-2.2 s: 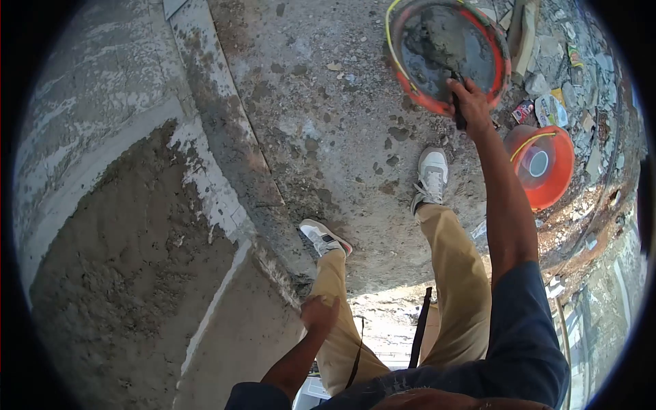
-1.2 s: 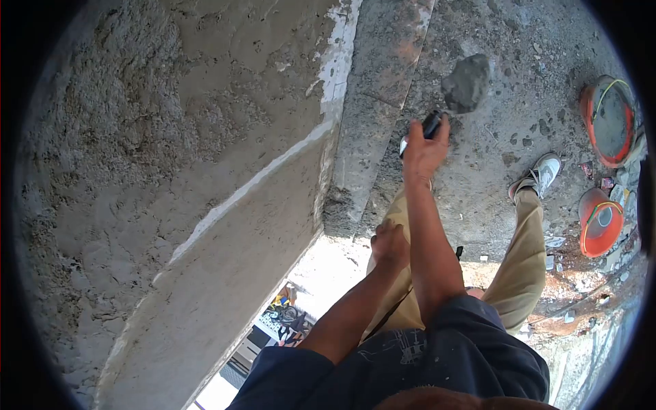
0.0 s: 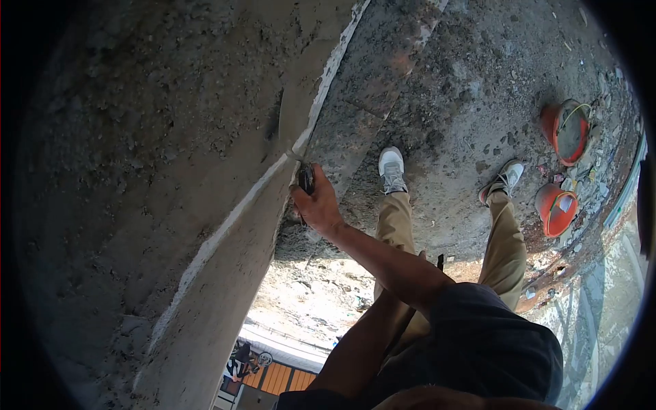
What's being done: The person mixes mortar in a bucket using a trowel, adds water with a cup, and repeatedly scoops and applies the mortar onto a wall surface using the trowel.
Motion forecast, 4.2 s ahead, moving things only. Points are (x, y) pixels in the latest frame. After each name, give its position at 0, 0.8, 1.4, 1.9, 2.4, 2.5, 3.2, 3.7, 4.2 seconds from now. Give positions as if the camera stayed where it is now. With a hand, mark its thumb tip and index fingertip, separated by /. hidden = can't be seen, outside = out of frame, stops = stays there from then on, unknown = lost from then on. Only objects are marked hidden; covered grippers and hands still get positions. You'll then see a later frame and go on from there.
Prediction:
metal trowel with black handle: (295, 146) (302, 96) (308, 124) (296, 100) (328, 48) (306, 86) (557, 145) (581, 160) (574, 161)
left hand: (422, 268)/(413, 249) (421, 270)/(404, 250) (414, 258)/(392, 246) (418, 259)/(400, 240) (409, 257)/(389, 242) (409, 258)/(398, 238) (445, 247)/(424, 240) (463, 237)/(445, 232) (471, 231)/(453, 228)
right hand: (295, 182)/(300, 173) (290, 134)/(298, 126) (293, 156)/(301, 148) (286, 135)/(294, 126) (307, 79)/(315, 76) (284, 127)/(292, 117) (550, 167)/(556, 163) (582, 172)/(581, 170) (573, 166)/(574, 162)

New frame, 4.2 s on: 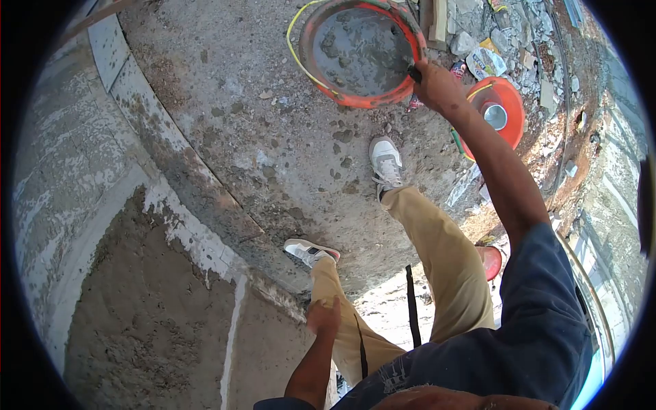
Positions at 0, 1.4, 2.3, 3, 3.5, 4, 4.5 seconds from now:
metal trowel with black handle: (414, 70) (421, 48) (378, 86) (357, 84) (370, 69) (387, 51) (399, 65)
right hand: (417, 80)/(418, 66) (454, 54)/(447, 45) (382, 84)/(388, 95) (362, 80)/(363, 91) (363, 70)/(363, 77) (402, 80)/(401, 70) (422, 94)/(420, 83)

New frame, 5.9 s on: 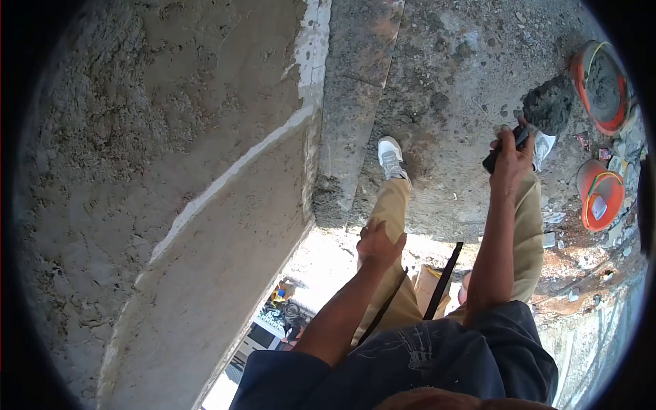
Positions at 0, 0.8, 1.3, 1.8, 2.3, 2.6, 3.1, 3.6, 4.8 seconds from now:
metal trowel with black handle: (530, 123) (301, 127) (272, 98) (281, 93) (325, 150) (533, 106) (611, 108) (611, 108) (321, 121)
right hand: (505, 128)/(516, 118) (294, 124)/(296, 127) (272, 125)/(276, 120) (276, 118)/(283, 112) (328, 177)/(333, 167) (524, 139)/(535, 131) (607, 121)/(609, 115) (604, 117)/(604, 116) (315, 140)/(326, 134)

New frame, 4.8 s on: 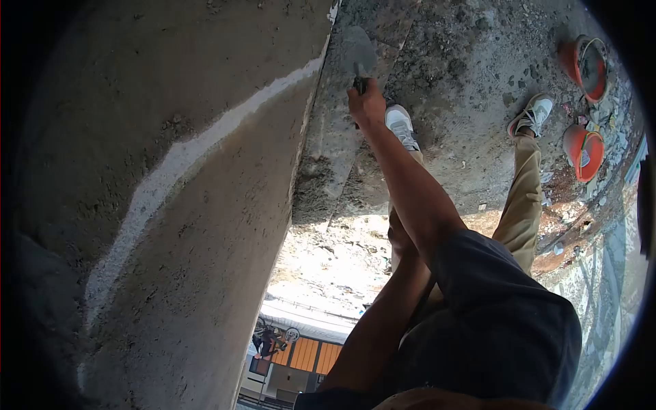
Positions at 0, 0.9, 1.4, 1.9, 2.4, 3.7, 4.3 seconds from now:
metal trowel with black handle: (359, 66) (325, 60) (291, 94) (313, 66) (496, 70) (588, 81) (609, 85)
left hand: (435, 222)/(410, 212) (440, 226)/(417, 217) (445, 228)/(422, 221) (432, 220)/(410, 215) (456, 202)/(431, 194) (512, 201)/(488, 181) (514, 175)/(486, 151)
right hand: (350, 88)/(361, 83) (317, 69)/(319, 71) (293, 128)/(304, 111) (301, 92)/(310, 86) (498, 103)/(502, 92) (590, 87)/(586, 84) (606, 94)/(603, 85)

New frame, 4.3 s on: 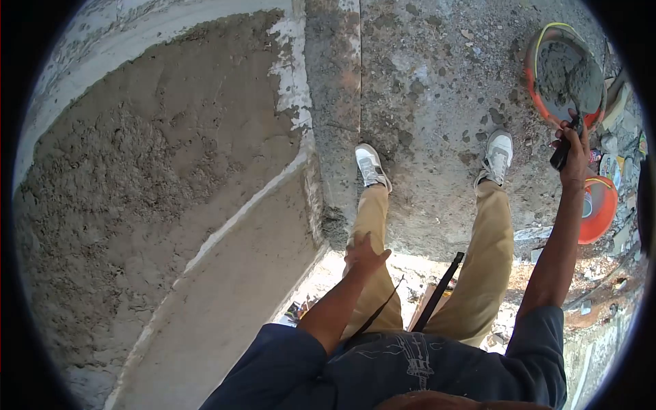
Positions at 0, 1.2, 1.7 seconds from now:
metal trowel with black handle: (577, 108) (588, 114) (565, 90)
left hand: (387, 251)/(364, 231) (368, 233)/(352, 224) (388, 229)/(367, 220)
right hand: (568, 127)/(569, 110) (576, 133)/(587, 131) (559, 91)/(558, 95)

